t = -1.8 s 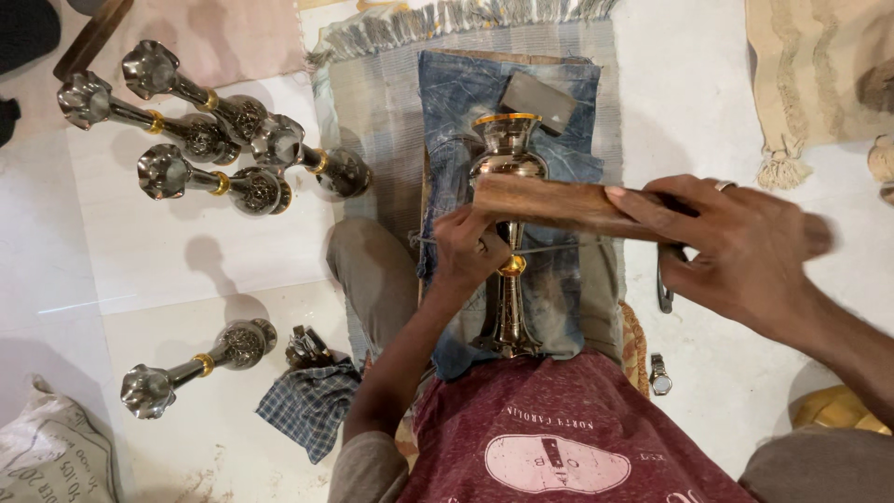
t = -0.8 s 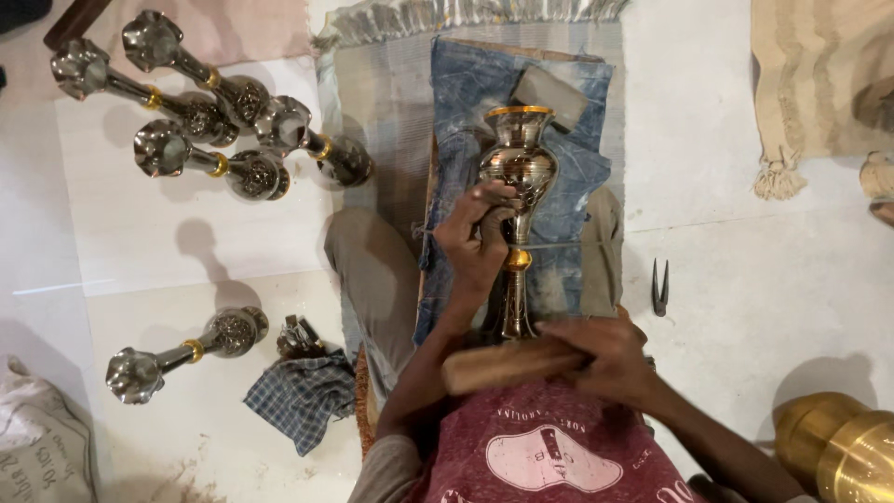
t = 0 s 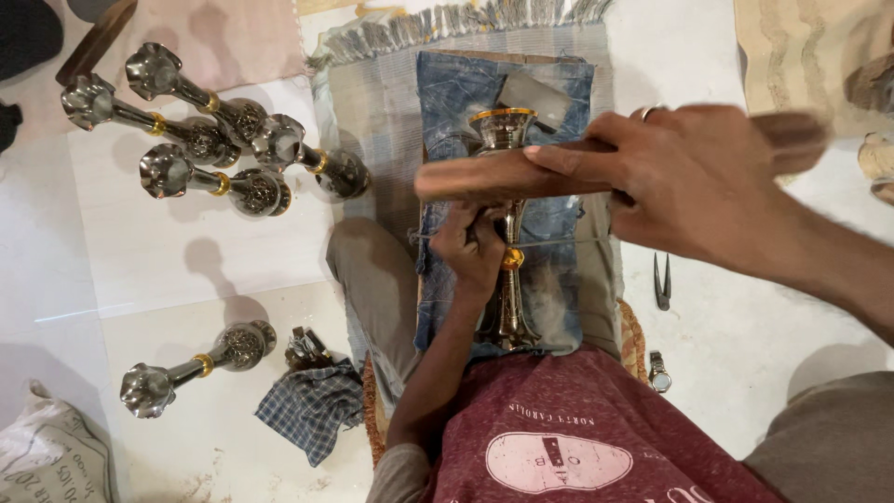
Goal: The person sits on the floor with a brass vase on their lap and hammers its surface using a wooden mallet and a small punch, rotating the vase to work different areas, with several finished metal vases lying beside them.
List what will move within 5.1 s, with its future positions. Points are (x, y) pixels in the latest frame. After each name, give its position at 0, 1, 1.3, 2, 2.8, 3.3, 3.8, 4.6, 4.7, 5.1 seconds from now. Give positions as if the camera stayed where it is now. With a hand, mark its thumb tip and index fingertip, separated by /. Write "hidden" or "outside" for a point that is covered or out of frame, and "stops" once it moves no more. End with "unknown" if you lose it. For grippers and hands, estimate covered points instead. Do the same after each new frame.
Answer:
wooden mallet stick: (615, 162) (616, 199) (592, 212) (514, 379) (600, 277) (647, 301) (604, 234) (609, 219) (605, 217) (594, 256)
small metal punch: hidden hidden (500, 201) (487, 189) (543, 219) (531, 216) (480, 203) (504, 205) (507, 205) (518, 206)
left hand: (481, 207)/(488, 191) (484, 220)/(489, 204) (496, 212)/(511, 197) (480, 189)/(496, 182) (526, 201)/(560, 211) (514, 198)/(544, 204) (472, 205)/(482, 189) (487, 215)/(496, 202) (484, 211)/(505, 192) (496, 204)/(526, 197)
right hand: (624, 190)/(540, 151) (616, 217)/(570, 183) (613, 251)/(605, 201) (529, 357)/(516, 340) (588, 309)/(619, 271) (614, 297)/(636, 280) (609, 273)/(621, 213) (622, 240)/(593, 210) (618, 242)/(611, 202) (611, 301)/(621, 253)

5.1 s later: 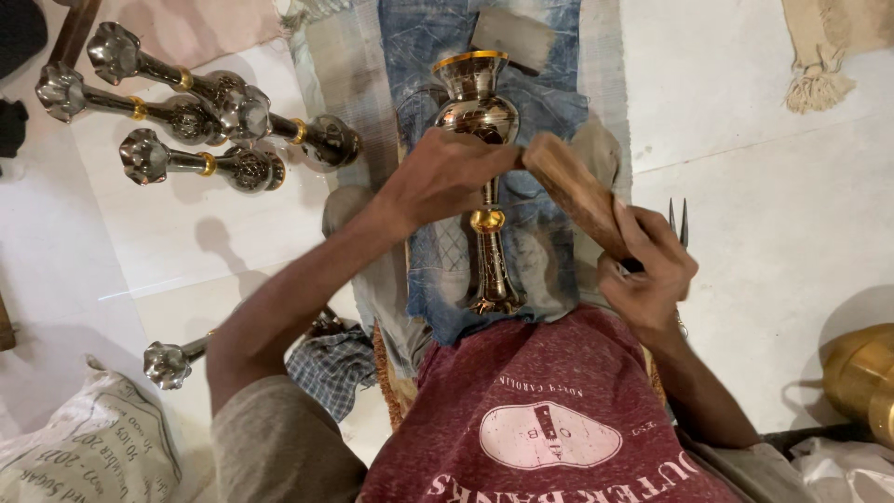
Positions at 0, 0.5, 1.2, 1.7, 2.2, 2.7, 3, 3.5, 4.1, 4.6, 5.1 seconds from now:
wooden mallet stick: (594, 210) (605, 266) (526, 322) (549, 310) (607, 225) (630, 213) (613, 179) (602, 161) (562, 142) (638, 151) (619, 166)
small metal punch: (510, 161) (518, 197) (460, 135) (520, 146) (538, 167) (524, 160) (499, 147) (466, 156) hidden hidden (511, 151)
left hand: (486, 161)/(517, 150) (512, 188)/(521, 194) (475, 141)/(481, 134) (495, 148)/(529, 136) (522, 151)/(553, 162) (494, 152)/(525, 151) (481, 170)/(511, 139) (457, 162)/(465, 138) (454, 161)/(461, 151) (477, 164)/(480, 159) (486, 158)/(515, 145)
right hand: (614, 256)/(621, 205) (590, 258)/(631, 258) (527, 318)/(526, 290) (556, 310)/(535, 278) (595, 261)/(625, 218) (631, 243)/(657, 206) (635, 218)/(637, 162) (625, 198)/(591, 129) (582, 145)/(496, 127) (615, 167)/(554, 139) (633, 200)/(640, 142)

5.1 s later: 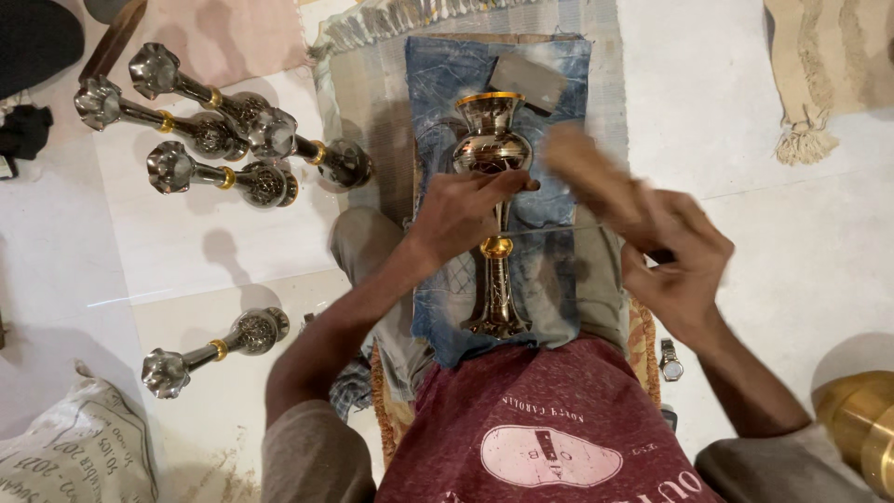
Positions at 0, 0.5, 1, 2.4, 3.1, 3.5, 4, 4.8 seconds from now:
wooden mallet stick: (622, 203) (623, 252) (600, 248) (612, 200) (593, 191) (589, 195) (604, 192) (607, 213)
left hand: (496, 188)/(524, 178) (491, 204)/(524, 191) (495, 183)/(530, 170) (485, 193)/(508, 172) (462, 188)/(462, 168) (479, 188)/(468, 178) (463, 200)/(475, 179) (468, 194)/(496, 168)
right hand: (634, 236)/(642, 182) (617, 274)/(647, 236) (582, 296)/(604, 241) (620, 233)/(631, 176) (611, 219)/(561, 158) (580, 217)/(518, 184) (612, 206)/(599, 169) (622, 243)/(599, 188)

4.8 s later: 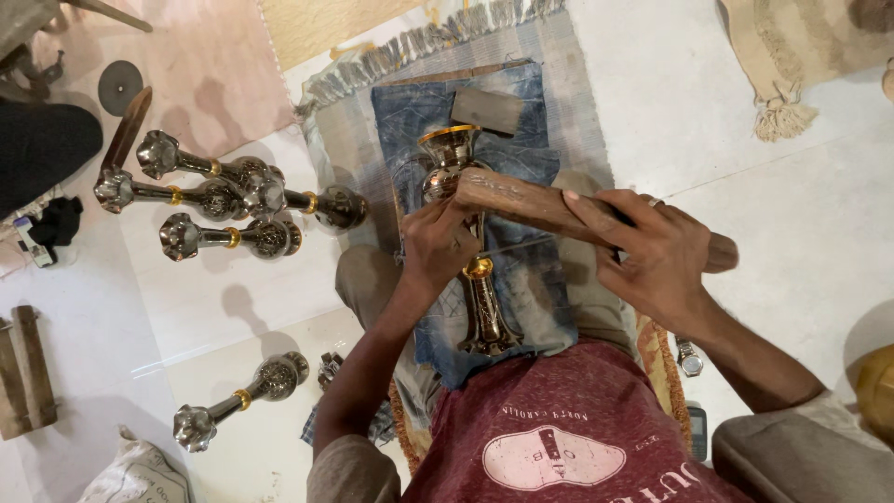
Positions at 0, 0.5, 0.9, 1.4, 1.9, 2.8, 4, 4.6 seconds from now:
wooden mallet stick: (587, 219) (589, 225) (584, 233) (588, 251) (601, 253) (607, 179) (547, 191) (582, 192)
small metal punch: hidden (470, 202) (490, 200) (479, 177) (506, 197) hidden hidden hidden
left hand: (455, 220)/(476, 192) (463, 221)/(480, 189) (469, 228)/(492, 193) (466, 195)/(489, 169) (484, 197)/(519, 195) (454, 220)/(456, 193) (468, 209)/(455, 198) (467, 211)/(473, 195)
right hand: (608, 245)/(573, 197) (608, 248)/(581, 203) (599, 261)/(599, 220) (574, 295)/(592, 250) (591, 282)/(616, 237) (606, 202)/(545, 176) (553, 201)/(483, 177) (604, 217)/(582, 159)

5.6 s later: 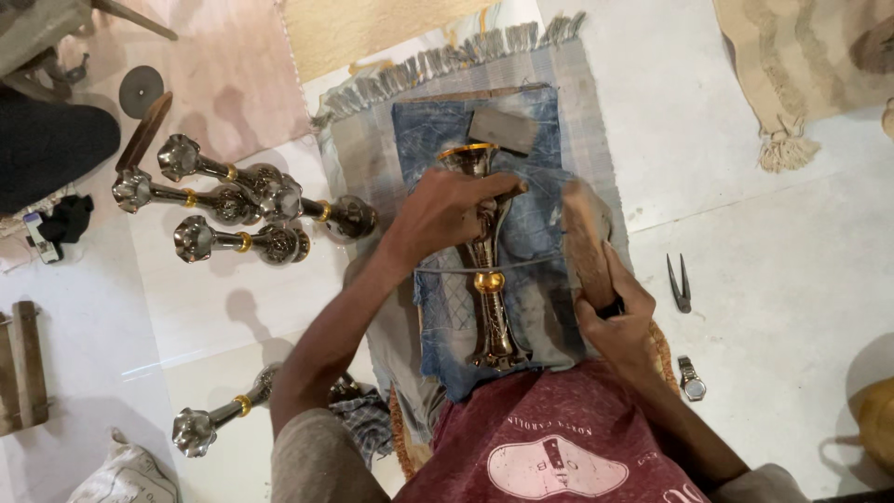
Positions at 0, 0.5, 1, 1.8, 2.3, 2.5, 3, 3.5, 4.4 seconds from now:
wooden mallet stick: (591, 258) (611, 268) (607, 227) (599, 186) (590, 180) (608, 175) (584, 145) (594, 143) (618, 195)
small metal punch: (508, 190) (526, 214) (511, 196) (485, 193) (470, 191) (478, 175) (472, 197) (478, 197) (489, 197)
engraved metal vase with gold bands: (483, 254) (484, 254) (487, 256) (501, 251) stops
left hand: (482, 201)/(521, 183) (507, 213)/(537, 211) (487, 205)/(514, 190) (472, 222)/(471, 204) (468, 198)/(463, 172) (463, 194)/(476, 165) (472, 206)/(466, 183) (473, 214)/(472, 190) (493, 202)/(506, 181)
right hand: (583, 299)/(605, 252) (592, 304)/(601, 278) (609, 265)/(618, 204) (617, 222)/(517, 175) (618, 208)/(547, 142) (636, 209)/(580, 139) (608, 175)/(509, 136) (570, 187)/(472, 170) (644, 214)/(604, 162)

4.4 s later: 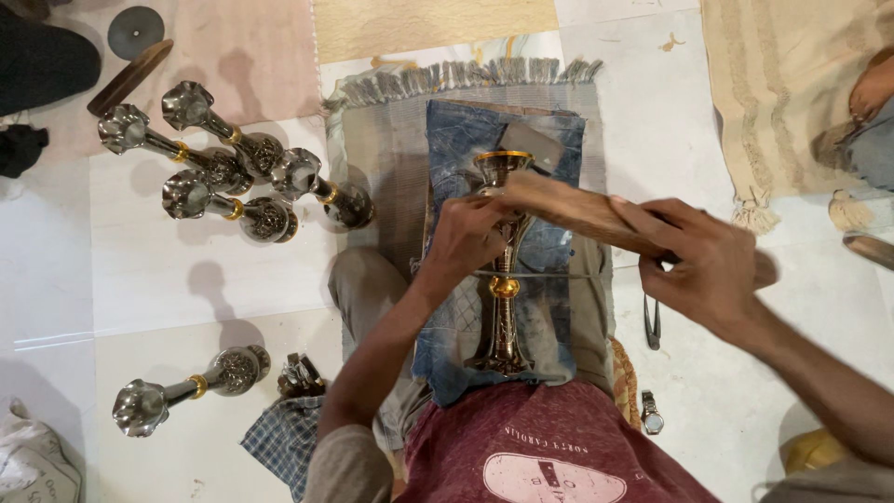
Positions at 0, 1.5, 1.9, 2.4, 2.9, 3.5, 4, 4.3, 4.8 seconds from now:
wooden mallet stick: (629, 228) (623, 183) (545, 267) (523, 403) (569, 322) (580, 228) (606, 250) (606, 278) (588, 298)
small metal punch: (501, 210) hidden (440, 211) (482, 224) (484, 240) (492, 238) (498, 236) (501, 235) (532, 252)
left hand: (503, 215)/(522, 197) (488, 217)/(493, 205) (457, 214)/(441, 196) (494, 232)/(493, 227) (478, 236)/(488, 228) (468, 248)/(471, 229) (482, 247)/(493, 236) (494, 251)/(519, 237) (519, 244)/(543, 246)
right hand: (646, 249)/(623, 194) (644, 217)/(566, 169) (565, 315)/(552, 275) (529, 401)/(524, 364) (561, 351)/(558, 318) (600, 248)/(540, 207) (604, 275)/(584, 226) (610, 301)/(617, 254) (590, 341)/(617, 291)

